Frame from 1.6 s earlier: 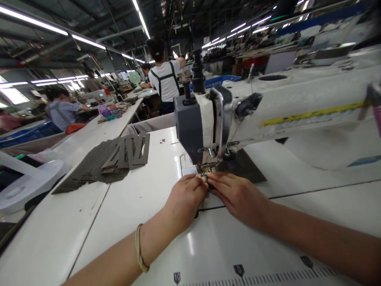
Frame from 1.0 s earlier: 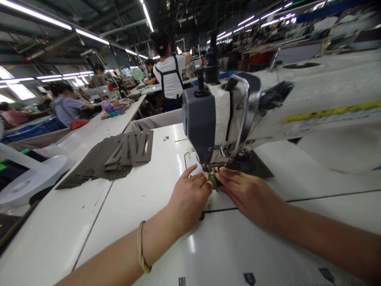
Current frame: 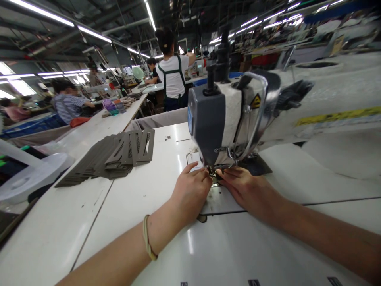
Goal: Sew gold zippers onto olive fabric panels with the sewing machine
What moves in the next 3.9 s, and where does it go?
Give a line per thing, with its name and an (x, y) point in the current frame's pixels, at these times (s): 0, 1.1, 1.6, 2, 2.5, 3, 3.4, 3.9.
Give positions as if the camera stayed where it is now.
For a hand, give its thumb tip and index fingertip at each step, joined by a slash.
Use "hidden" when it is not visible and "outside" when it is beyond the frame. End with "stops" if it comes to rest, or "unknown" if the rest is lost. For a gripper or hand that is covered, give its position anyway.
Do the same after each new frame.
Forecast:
olive fabric panel with gold zipper: (248, 165) (289, 195) (267, 204) (281, 209) (268, 205) (267, 209) (265, 204) (267, 206)
left hand: (209, 181)/(212, 184) (208, 170)/(217, 184) (304, 285)/(308, 251) (231, 203)/(232, 201) (213, 188)/(217, 188) (213, 186)/(216, 186) (212, 181)/(213, 183) (212, 183)/(213, 185)

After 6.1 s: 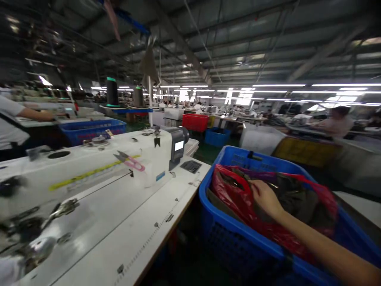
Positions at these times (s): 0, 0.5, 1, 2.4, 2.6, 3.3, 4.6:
olive fabric panel with gold zipper: hidden (255, 190) (150, 210) outside outside outside outside
right hand: (249, 185)/(247, 183) (252, 183)/(256, 186) (160, 234)/(153, 221) (122, 232)/(136, 209) (109, 265)/(130, 260) (112, 245)/(121, 236) outside

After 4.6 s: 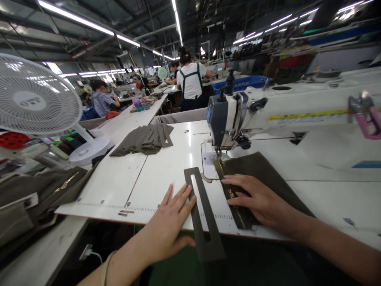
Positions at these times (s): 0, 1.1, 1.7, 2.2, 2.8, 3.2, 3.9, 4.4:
olive fabric panel with gold zipper: (259, 189) (261, 199) (262, 184) (263, 184) (258, 191) (254, 183) (253, 176) (253, 176)
olive slotted zipper facing strip: (202, 213) (229, 198) (224, 186) (225, 186) (229, 194) (229, 187) (229, 183) (228, 182)
left hand: (190, 244)/(200, 200) (219, 180)/(224, 177) (223, 176)/(232, 166) (224, 175)/(234, 170) (221, 180)/(225, 179) (220, 172)/(224, 172) (222, 168)/(224, 168) (221, 168)/(225, 167)
right hand: (243, 200)/(231, 207) (240, 189)/(225, 174) (230, 179)/(219, 164) (232, 179)/(219, 163) (238, 189)/(224, 170) (236, 177)/(224, 160) (237, 175)/(225, 157) (238, 174)/(226, 156)

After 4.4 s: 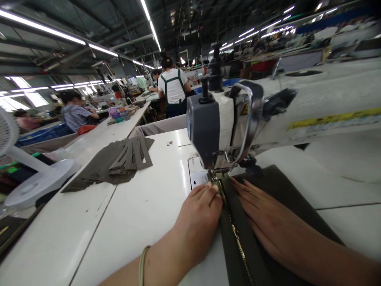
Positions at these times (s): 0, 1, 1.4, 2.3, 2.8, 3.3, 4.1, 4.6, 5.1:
olive fabric panel with gold zipper: (274, 221) (281, 224) (270, 215) (275, 218) (275, 225) (282, 230) (279, 212) (267, 191) (259, 184)
olive slotted zipper facing strip: (235, 228) (239, 228) (234, 223) (237, 231) (236, 233) (231, 227) (233, 211) (225, 193) (223, 192)
left hand: (221, 204)/(224, 200) (220, 203)/(233, 197) (222, 202)/(224, 200) (221, 204)/(223, 201) (219, 202)/(221, 200) (216, 211)/(225, 205) (222, 211)/(226, 204) (215, 196)/(218, 193) (217, 207)/(220, 195)
right hand: (246, 212)/(225, 187) (237, 211)/(221, 186) (246, 213)/(220, 187) (246, 215)/(223, 190) (241, 207)/(220, 190) outside/(245, 282) (275, 276)/(239, 255) (247, 229)/(232, 227) (229, 192)/(223, 191)

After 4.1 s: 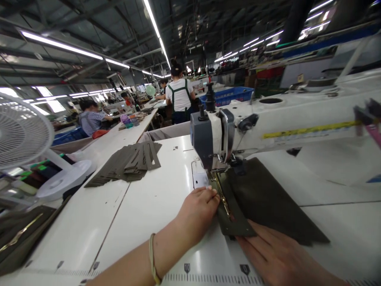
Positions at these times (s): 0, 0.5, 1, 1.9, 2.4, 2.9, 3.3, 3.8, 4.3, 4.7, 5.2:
olive fabric panel with gold zipper: (262, 203) (255, 188) (250, 183) (250, 186) (250, 189) (256, 188) (252, 185) (251, 182) (246, 172) (243, 171) (243, 170)
olive slotted zipper facing strip: (226, 203) (222, 189) (220, 189) (227, 193) (227, 193) (226, 192) (222, 192) (222, 185) (218, 181) stops
left hand: (218, 203)/(222, 198) (214, 192)/(217, 190) (215, 201)/(218, 191) (218, 201)/(222, 195) (218, 200)/(222, 194) (218, 200)/(222, 195) (217, 210)/(222, 207) (217, 197)/(220, 195) (214, 189)/(216, 189) (213, 188)/(215, 190) (211, 186)/(213, 189)
right hand: (252, 245)/(230, 235) (236, 214)/(226, 216) (225, 189)/(221, 188) (228, 181)/(227, 185) (227, 178)/(229, 182) (228, 172)/(229, 176) (241, 214)/(225, 209) (232, 196)/(221, 199) (228, 185)/(224, 191) (227, 182)/(221, 185) (227, 180)/(223, 183)

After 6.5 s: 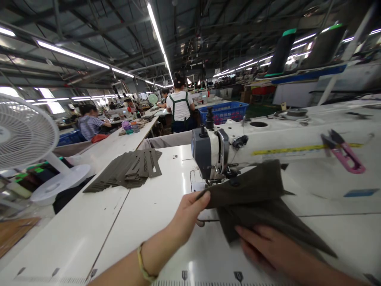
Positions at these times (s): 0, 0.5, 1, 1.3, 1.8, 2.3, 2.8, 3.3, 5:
olive fabric panel with gold zipper: (262, 205) (252, 209) (260, 217) (254, 216) (255, 218) (256, 219) (252, 216) (253, 212) (258, 241)
olive slotted zipper facing strip: (241, 189) (250, 198) (242, 190) (247, 185) (250, 186) (251, 185) (249, 184) (246, 184) (224, 234)
left hand: (213, 195)/(220, 203) (260, 258)/(270, 245) (211, 198)/(213, 195) (205, 190)/(209, 194) (209, 197)/(214, 196) (213, 195)/(214, 195) (210, 192)/(211, 195) (207, 194)/(211, 194) (212, 225)/(211, 229)

